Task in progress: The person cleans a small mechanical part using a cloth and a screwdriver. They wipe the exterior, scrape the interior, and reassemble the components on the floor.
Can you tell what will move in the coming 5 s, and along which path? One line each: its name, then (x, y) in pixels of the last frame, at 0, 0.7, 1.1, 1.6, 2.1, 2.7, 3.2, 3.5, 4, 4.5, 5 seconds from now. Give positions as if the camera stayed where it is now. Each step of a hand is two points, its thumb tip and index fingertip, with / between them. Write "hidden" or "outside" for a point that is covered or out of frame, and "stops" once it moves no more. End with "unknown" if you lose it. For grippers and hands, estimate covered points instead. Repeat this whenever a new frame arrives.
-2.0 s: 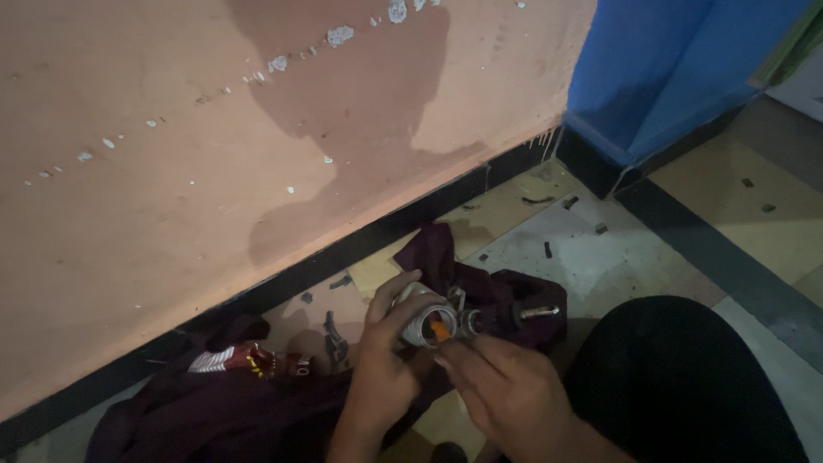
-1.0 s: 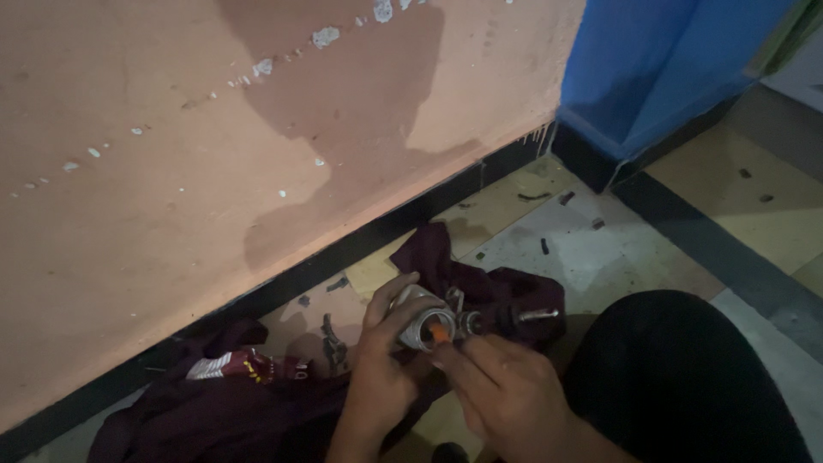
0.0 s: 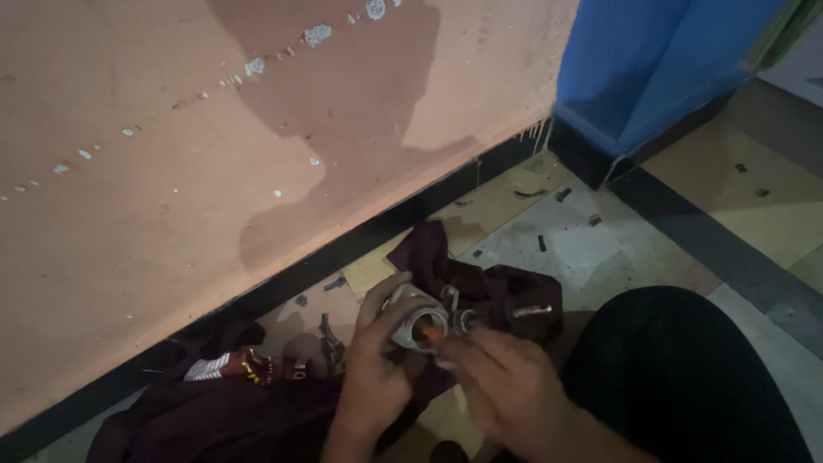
left hand: (431, 352)/(432, 301) (432, 350)/(434, 300) (445, 352)/(443, 304) (432, 351)/(431, 302) (441, 346)/(448, 301) (433, 350)/(428, 294) (444, 345)/(448, 302) (438, 348)/(442, 300) (438, 335)/(437, 295) (442, 349)/(444, 298) (427, 349)/(425, 292)
right hand: (449, 368)/(443, 347) (473, 379)/(449, 345) (444, 382)/(441, 355) (445, 382)/(433, 351) (449, 368)/(446, 342) (452, 387)/(435, 350) (434, 375)/(438, 339) (452, 368)/(449, 332) (440, 372)/(439, 332) (444, 368)/(454, 360) (445, 382)/(435, 346)

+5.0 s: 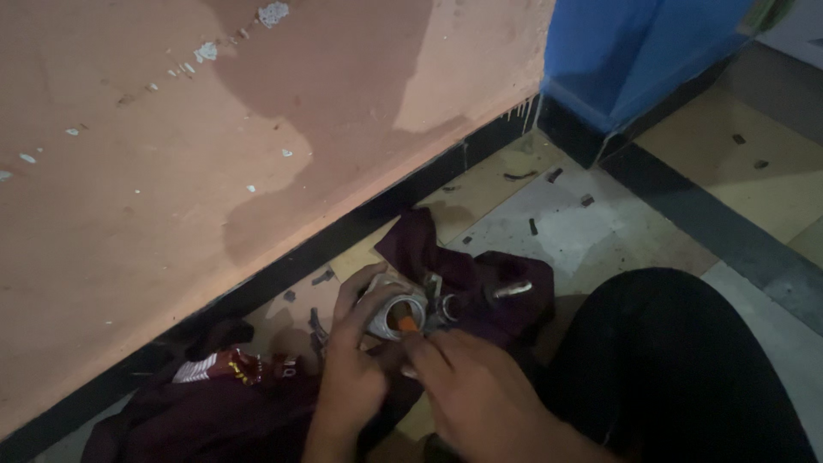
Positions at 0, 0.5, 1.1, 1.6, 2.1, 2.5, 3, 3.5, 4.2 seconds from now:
metal brake master cylinder with white plastic reservoir: (406, 310) (398, 311) (414, 307) (411, 316) (419, 320) (408, 317) (369, 308) (363, 311) (389, 318)
orange-handled knife: (406, 324) (396, 326) (453, 305) (507, 286) (531, 228) (527, 241) (501, 283) (461, 334) (513, 245)
left hand: (408, 344)/(402, 285) (396, 344)/(395, 289) (420, 351)/(421, 292) (424, 343)/(416, 300) (430, 349)/(427, 305) (418, 348)/(409, 300) (375, 328)/(355, 287) (368, 330)/(345, 286) (407, 347)/(395, 297)
right hand: (425, 381)/(414, 343) (437, 362)/(407, 332) (434, 369)/(428, 343) (584, 250)/(568, 254) (617, 207)/(590, 214) (612, 212)/(590, 227) (536, 277)/(530, 267) (511, 326)/(474, 314) (548, 240)/(539, 229)

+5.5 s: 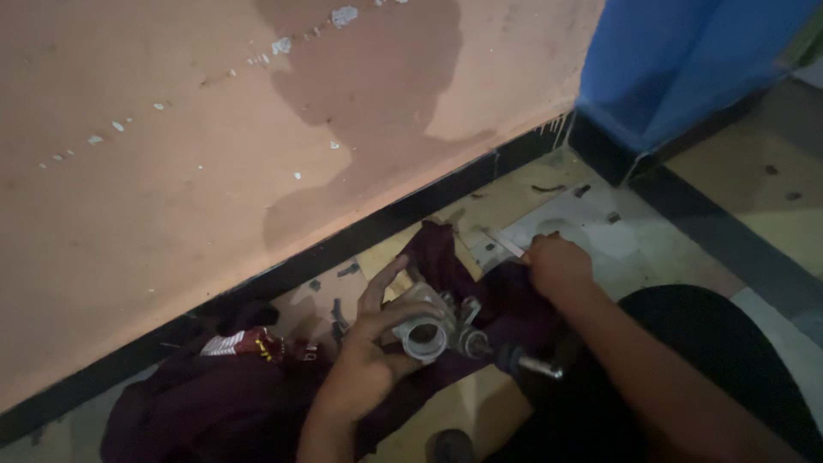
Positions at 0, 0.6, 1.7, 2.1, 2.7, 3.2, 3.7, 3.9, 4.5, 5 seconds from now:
metal brake master cylinder with white plastic reservoir: (435, 325) (372, 292) (366, 286) (367, 282) (409, 291) (410, 293) (400, 278) (375, 276) (348, 273) (353, 253)
orange-handled knife: (521, 253) hidden (536, 278) stops
round black reservoir cap: (451, 446) (451, 446) (436, 422) (446, 296) (419, 288) (422, 286) (498, 229) (495, 227) (504, 234) (496, 231)
left hand: (430, 361)/(437, 313) (380, 304)/(355, 271) (388, 290)/(339, 259) (389, 295)/(344, 258) (442, 324)/(404, 262) (440, 325)/(401, 264) (425, 310)/(384, 263) (402, 289)/(340, 254) (366, 276)/(293, 260) (369, 250)/(308, 227)
right hand: (522, 257)/(537, 253) (532, 256)/(543, 238) (453, 433)/(429, 416) (458, 318)/(444, 270) (457, 308)/(418, 262) (470, 294)/(439, 252) (533, 225)/(499, 211) (540, 239)/(498, 208) (549, 231)/(499, 206) (538, 240)/(500, 220)

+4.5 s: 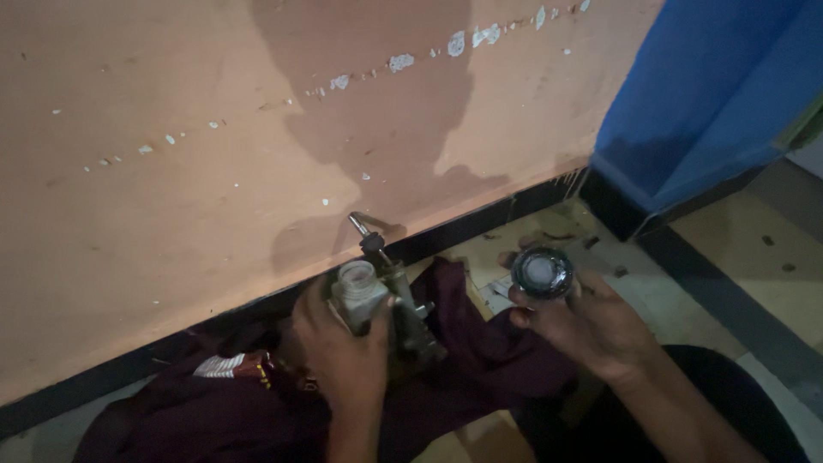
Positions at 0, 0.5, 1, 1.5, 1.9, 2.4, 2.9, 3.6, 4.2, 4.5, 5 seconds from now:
metal brake master cylinder with white plastic reservoir: (372, 298) (377, 279) (389, 276) (379, 291) stops
round black reservoir cap: (541, 271) (528, 268) (536, 250) (469, 291) (459, 335) (422, 399) (411, 394) (416, 366) (430, 374) (434, 379) (417, 365)
maroon cloth: (491, 360) (491, 360) (491, 360) (491, 360) (491, 360) (491, 335) (512, 348) (440, 346) (475, 382) (483, 388) (480, 373)
left hand: (388, 303)/(319, 281) (393, 277)/(335, 251) (420, 283)/(341, 251) (481, 311)/(462, 264) (438, 346)/(448, 292) (429, 384)/(401, 350) (418, 388)/(398, 350) (406, 345)/(415, 330) (453, 357)/(451, 348) (459, 362)/(456, 355) (399, 343)/(412, 350)
right hand: (575, 273)/(524, 246) (561, 281)/(522, 259) (569, 253)/(531, 248) (483, 307)/(478, 299) (496, 301)/(493, 291) (499, 316)/(499, 310) (535, 276)/(514, 276) (462, 363)/(441, 310) (461, 349)/(451, 320) (475, 359)/(466, 323) (482, 322)/(492, 315)

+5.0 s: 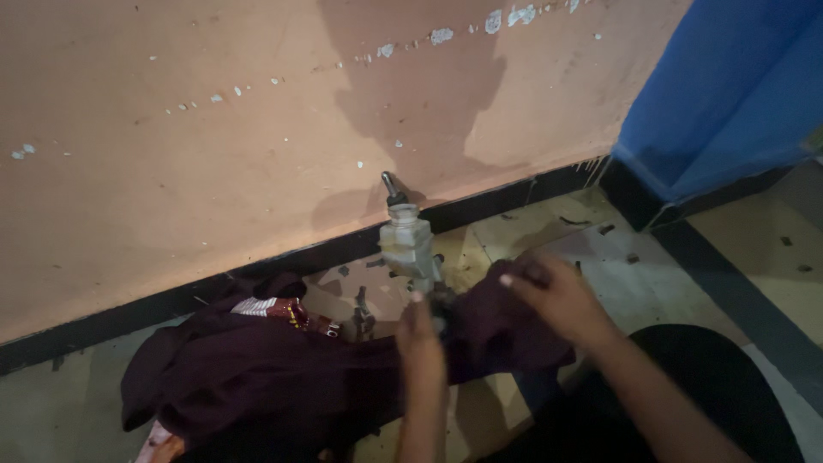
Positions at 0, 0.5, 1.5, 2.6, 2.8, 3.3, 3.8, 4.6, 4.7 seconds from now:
round black reservoir cap: (438, 315) (415, 299) (406, 331) (396, 334) (409, 338) (421, 330) (441, 313) (467, 319) (469, 320)
maroon cloth: (499, 324) (501, 307) (447, 332) (447, 333) (467, 328) (495, 310) (473, 326) (485, 310) (486, 308)
left hand: (422, 297)/(432, 307) (401, 293)/(407, 274) (394, 306)/(413, 307) (383, 316)/(407, 309) (381, 311)/(407, 305) (393, 301)/(410, 298) (419, 297)/(420, 286) (455, 300)/(465, 290) (452, 296)/(462, 292)
right hand: (504, 282)/(513, 277) (519, 267)/(531, 247) (470, 377)/(445, 374) (476, 388)/(453, 384) (498, 339)/(487, 336) (515, 293)/(504, 244) (475, 309)/(463, 301) (483, 315)/(473, 299) (485, 319)/(473, 303)

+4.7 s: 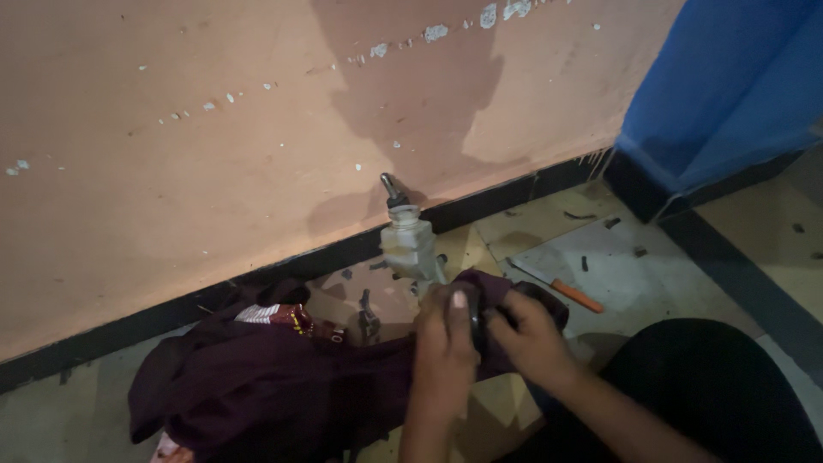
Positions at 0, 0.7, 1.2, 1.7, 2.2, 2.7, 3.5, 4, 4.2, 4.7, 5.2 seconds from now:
round black reservoir cap: (473, 319) (460, 355) (484, 332) (475, 350) (466, 366) (406, 334) (387, 327) (403, 321) (409, 314) (439, 313) (471, 305)
maroon cloth: (490, 306) (473, 317) (505, 308) (493, 304) (492, 308) (480, 337) (451, 349) (468, 312) (458, 320) (462, 328) (499, 330)
left hand: (455, 296)/(466, 291) (434, 300)/(450, 317) (471, 318)/(465, 307) (471, 311)/(473, 326) (438, 331)/(474, 361) (370, 314)/(410, 317) (350, 310)/(382, 303) (368, 298)/(397, 297) (386, 295)/(395, 296) (425, 293)/(431, 290) (476, 310)/(477, 277)
right hand: (490, 317)/(477, 302) (480, 352)/(473, 333) (478, 343)/(473, 338) (482, 335)/(475, 291) (526, 305)/(517, 288) (501, 271)/(490, 275) (454, 328)/(456, 321) (500, 273)/(485, 264) (491, 292)/(476, 284) (464, 325)/(459, 290) (487, 315)/(480, 301)

